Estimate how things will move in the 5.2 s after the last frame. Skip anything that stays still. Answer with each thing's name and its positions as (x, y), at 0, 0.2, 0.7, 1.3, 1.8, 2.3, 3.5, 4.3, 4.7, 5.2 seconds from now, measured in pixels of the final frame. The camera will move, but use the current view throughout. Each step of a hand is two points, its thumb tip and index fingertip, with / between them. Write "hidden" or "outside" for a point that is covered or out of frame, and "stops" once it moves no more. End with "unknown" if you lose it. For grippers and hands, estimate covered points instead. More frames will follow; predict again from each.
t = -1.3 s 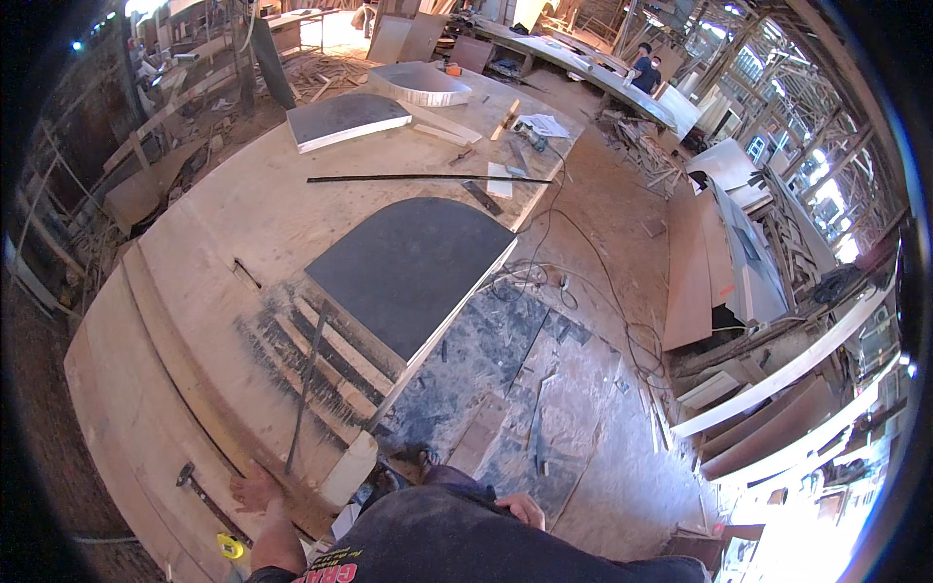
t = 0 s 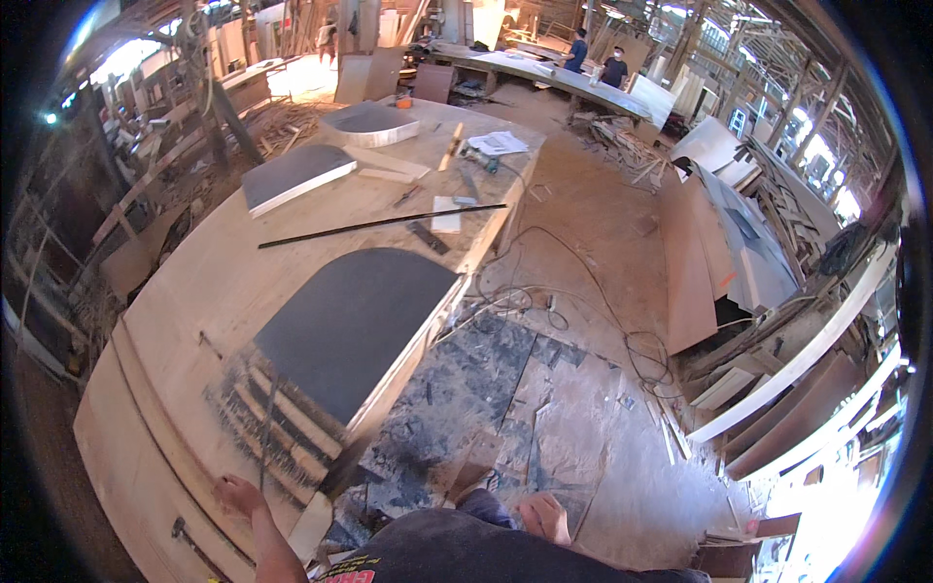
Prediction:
left hand: (228, 467)/(224, 473) (288, 392)/(286, 396) (481, 424)/(470, 425) (550, 355)/(545, 353) (632, 476)/(628, 473) outside/(633, 577) outside outside outside unknown
right hand: (524, 511)/(521, 509) (572, 463)/(571, 464) (566, 567)/(561, 571) (451, 542)/(447, 540) (460, 546)/(451, 541) outside outside outside unknown

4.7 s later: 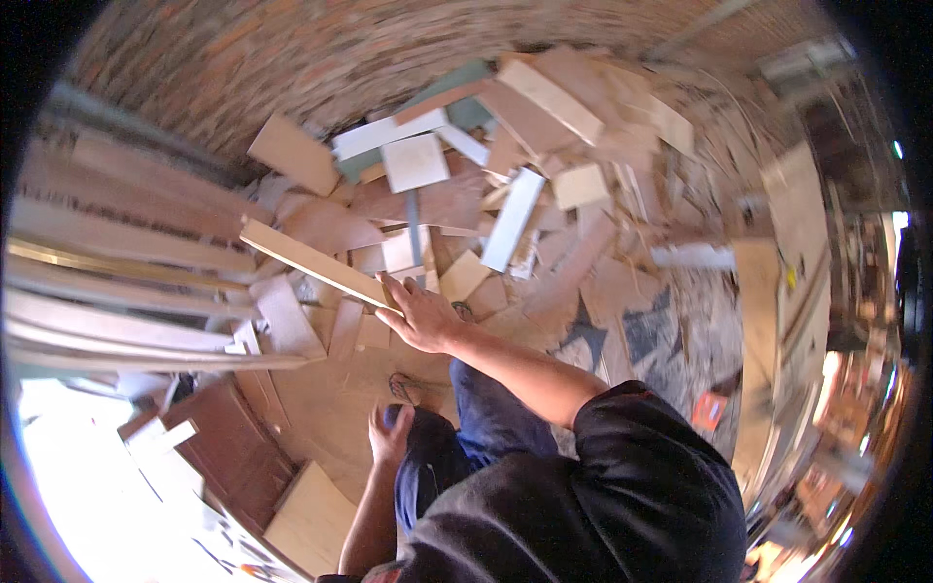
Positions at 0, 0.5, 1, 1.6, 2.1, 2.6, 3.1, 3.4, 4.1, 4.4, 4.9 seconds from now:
long narrow wooden strip: (357, 284) (591, 490) (670, 550) (742, 533) (778, 537) (803, 494) (810, 473) (802, 473) (790, 470) (790, 459) (787, 428)
left hand: (411, 417)/(383, 403) (603, 428)/(596, 422) (723, 516)/(714, 511) (713, 557)/(717, 551) (762, 542)/(761, 541) (801, 499)/(800, 494) (806, 479)/(803, 476) (790, 486)/(788, 481) (781, 482)/(778, 478) (777, 478)/(772, 473) (763, 467)/(760, 455)
right hand: (383, 315)/(388, 277) (584, 515)/(629, 487) outside (679, 571)/(676, 571) (707, 561)/(709, 562) (728, 543)/(730, 542) (727, 529)/(729, 528) (750, 512)/(751, 510) (747, 503)/(748, 499) (754, 482)/(755, 479) (786, 402)/(788, 397)

